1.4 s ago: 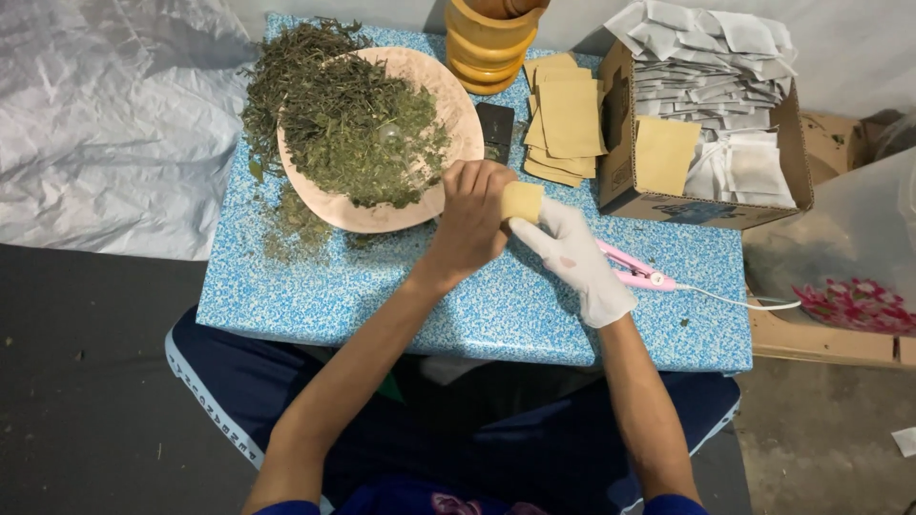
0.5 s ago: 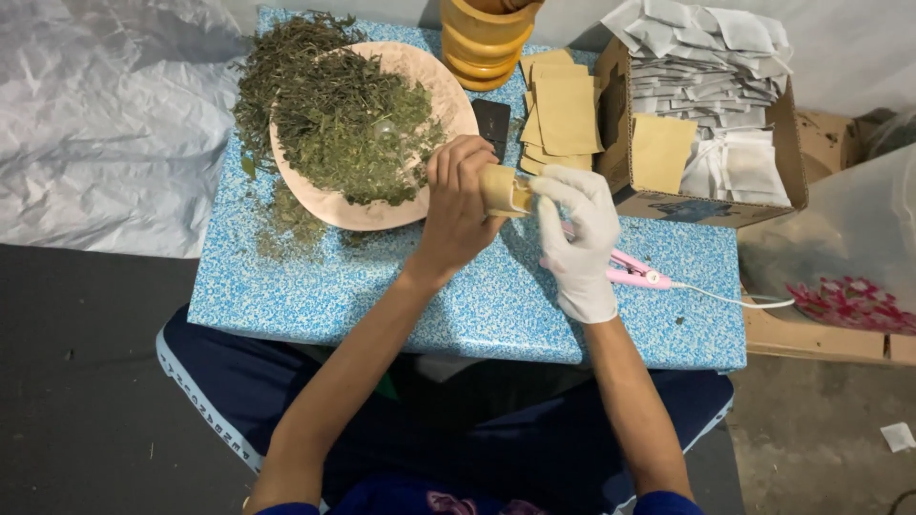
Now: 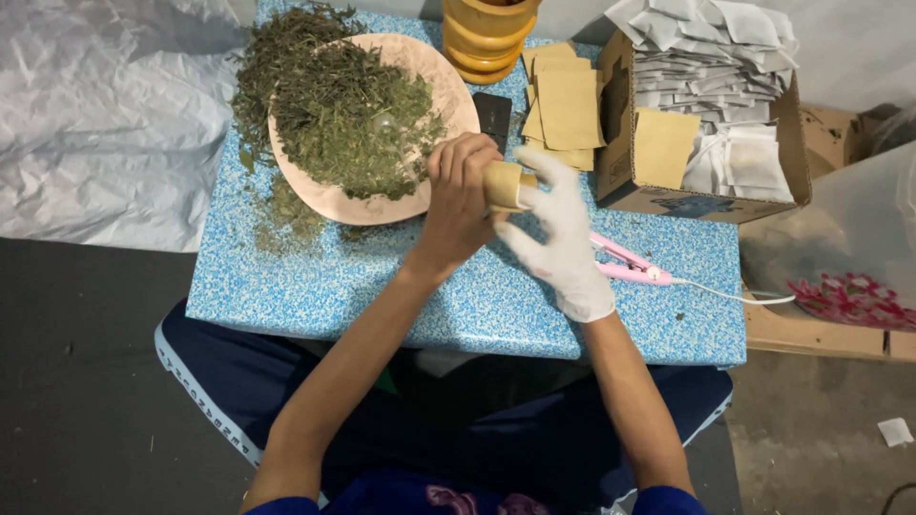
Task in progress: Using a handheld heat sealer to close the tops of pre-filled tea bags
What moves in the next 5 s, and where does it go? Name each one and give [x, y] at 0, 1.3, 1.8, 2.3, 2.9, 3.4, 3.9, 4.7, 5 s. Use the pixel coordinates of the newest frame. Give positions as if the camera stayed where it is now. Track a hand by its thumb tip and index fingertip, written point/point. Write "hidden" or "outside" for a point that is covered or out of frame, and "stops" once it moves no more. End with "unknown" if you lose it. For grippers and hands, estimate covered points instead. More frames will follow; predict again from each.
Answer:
tan paper tea pouch: [502, 186] [524, 186] [524, 199] [512, 195] [517, 197] [513, 203] [513, 204] [515, 219] [520, 215]
left hand: [527, 206]/[502, 153] [472, 189]/[504, 129] [517, 205]/[528, 159] [501, 208]/[526, 141] [507, 208]/[534, 146] [526, 220]/[545, 162] [518, 216]/[521, 234] [515, 200]/[490, 243] [533, 213]/[503, 229]
right hand: [489, 221]/[494, 199] [530, 197]/[526, 201] [528, 205]/[504, 199] [562, 196]/[563, 160] [554, 212]/[541, 194] [559, 208]/[556, 180] [525, 212]/[542, 188] [537, 193]/[543, 197] [544, 185]/[555, 190]

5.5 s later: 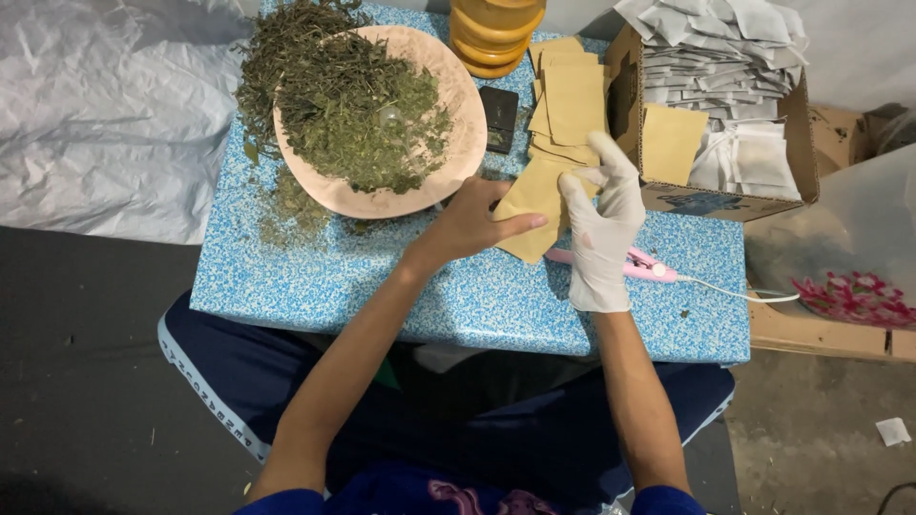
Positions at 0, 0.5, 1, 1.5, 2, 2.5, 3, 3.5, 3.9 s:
tan paper tea pouch: [535, 210] [533, 203] [525, 203] [518, 189] [516, 184] [511, 182] [509, 180] stops
pink handheld heat sealer: [627, 263] [627, 263] [627, 263] [627, 263] [607, 255] [602, 246] [602, 244] [618, 241] [590, 211]
left hand: [541, 224]/[515, 228] [540, 227]/[512, 232] [536, 198]/[525, 191] [499, 159]/[502, 168] [498, 153]/[501, 161] [491, 149]/[498, 159] [488, 147]/[495, 156] stops
right hand: [564, 170]/[596, 138] [557, 178]/[565, 169] [552, 176]/[561, 167] [587, 236]/[630, 186] [550, 261]/[558, 259] [566, 251]/[599, 210] [564, 253]/[605, 214] [586, 241]/[625, 218] [571, 209]/[604, 212]

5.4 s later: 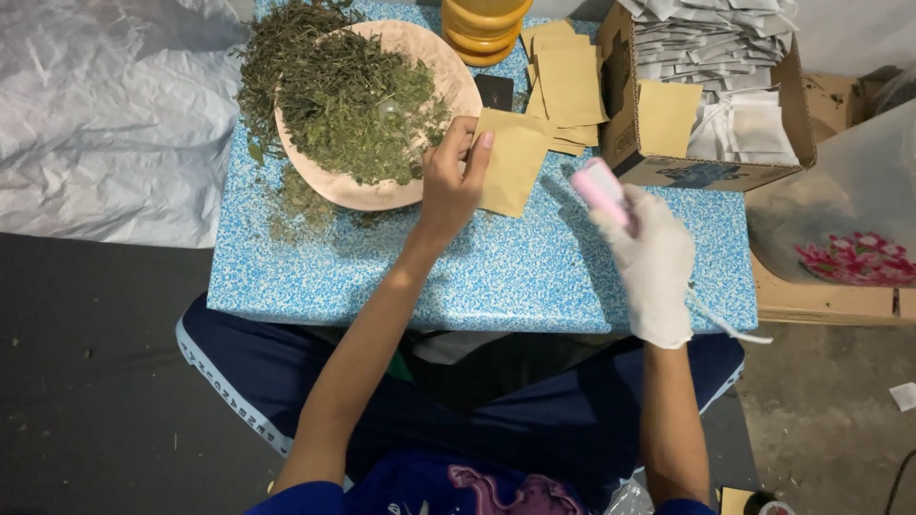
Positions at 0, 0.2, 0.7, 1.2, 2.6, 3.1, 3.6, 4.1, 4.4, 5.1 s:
tan paper tea pouch: [510, 162] [509, 161] [510, 162] [509, 163] [483, 160] [485, 152] [503, 169] [521, 175] stops
pink handheld heat sealer: [617, 210] [599, 230] [629, 232] [622, 237] [610, 229] [617, 214] [583, 142] [568, 158] [568, 155] [559, 162]
left hand: [490, 130]/[495, 139] [490, 130]/[495, 139] [490, 131]/[494, 138] [488, 131]/[493, 139] [452, 129]/[462, 136] [458, 124]/[463, 135] [487, 140]/[492, 145] [510, 149]/[519, 155] [507, 148]/[519, 152] [508, 157]/[518, 141]
right hand: [595, 212]/[620, 195] [574, 238]/[604, 212] [641, 202]/[610, 227] [629, 205]/[612, 225] [571, 228]/[622, 169] [580, 222]/[620, 191] [528, 167]/[574, 101] [511, 179]/[556, 143] [515, 176]/[557, 144] [512, 168]/[547, 153]

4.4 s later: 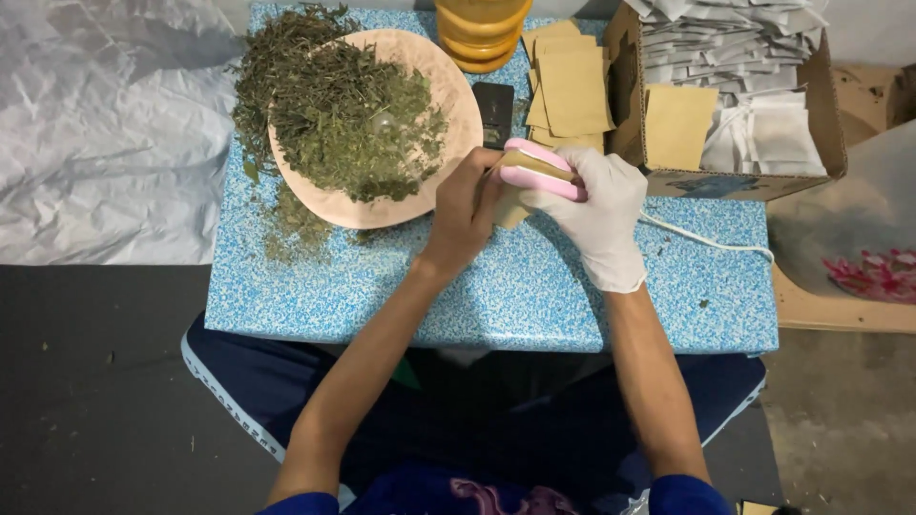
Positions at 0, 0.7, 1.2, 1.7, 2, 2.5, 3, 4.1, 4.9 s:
tan paper tea pouch: [517, 197] [512, 200] [506, 204] [505, 201] [505, 207] [519, 218] [527, 220] [540, 215] [536, 208]
pink handheld heat sealer: [561, 176] [554, 183] [541, 191] [537, 180] [541, 184] [546, 194] [560, 197] [579, 198] [586, 194]
left hand: [499, 170]/[513, 173] [500, 179]/[512, 161] [513, 183]/[514, 170] [505, 176]/[508, 162] [509, 180]/[512, 169] [527, 195]/[523, 182] [535, 204]/[528, 189] [539, 207]/[523, 211] [541, 201]/[522, 201]
right hand: [508, 198]/[552, 163] [507, 189]/[542, 173] [502, 190]/[531, 180] [495, 182]/[539, 178] [516, 182]/[548, 183] [566, 167]/[567, 189] [579, 166]/[570, 186] [618, 163]/[592, 191] [631, 161]/[600, 187]

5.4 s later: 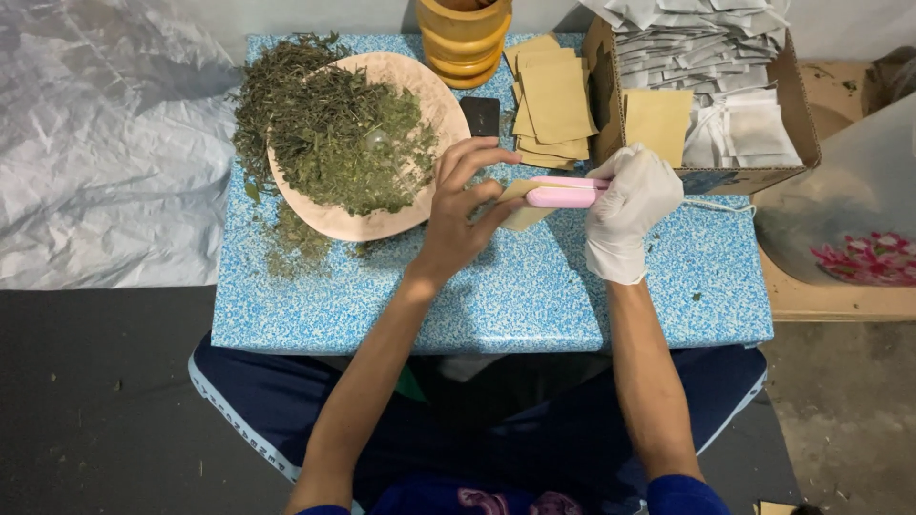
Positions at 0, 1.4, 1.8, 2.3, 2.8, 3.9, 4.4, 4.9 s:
tan paper tea pouch: [525, 207] [517, 194] [516, 192] [496, 176] [496, 181] [538, 216] [536, 220] [529, 233]
pink handheld heat sealer: [582, 193] [601, 188] [606, 188] [625, 181] [622, 176] [572, 195] [569, 197] [551, 212]
left hand: [531, 198]/[509, 202] [517, 187]/[494, 198] [514, 184]/[487, 196] [491, 172]/[474, 183] [491, 173]/[480, 181] [530, 208]/[522, 209] [531, 210]/[523, 206] [544, 233]/[524, 207]
right hand: [628, 160]/[597, 182] [642, 155]/[613, 180] [654, 152]/[617, 180] [676, 149]/[638, 172] [666, 148]/[629, 165] [616, 162]/[580, 182] [615, 161]/[575, 186] [562, 186]/[564, 197]

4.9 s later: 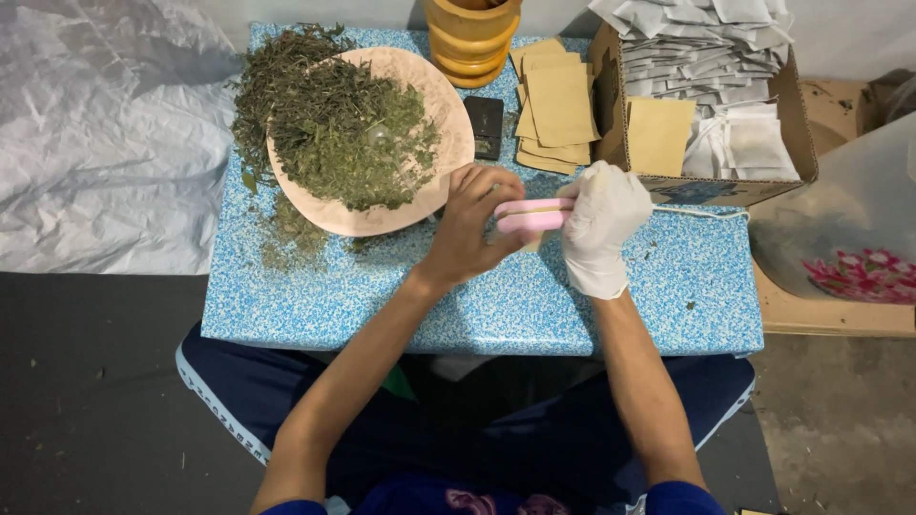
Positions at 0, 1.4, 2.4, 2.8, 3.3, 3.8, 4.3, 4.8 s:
tan paper tea pouch: [530, 233] [526, 228] [531, 224] [530, 223] [529, 220] [526, 216] [523, 214] [521, 211]
pink handheld heat sealer: [552, 213] [548, 214] [567, 208] [571, 207] [575, 205] [578, 203] stops
left hand: [545, 234]/[526, 207] [543, 230]/[526, 219] [533, 213]/[521, 218] [539, 212]/[521, 216] [537, 210]/[519, 210] [537, 208]/[516, 208] [533, 205]/[515, 206] [530, 204]/[510, 205]
right hand: [565, 188]/[566, 199] [572, 184]/[556, 206] [558, 214]/[580, 195] [574, 198]/[581, 194] [597, 168]/[581, 197] [605, 167]/[585, 198] [607, 167]/[585, 198] [614, 168]/[589, 197]

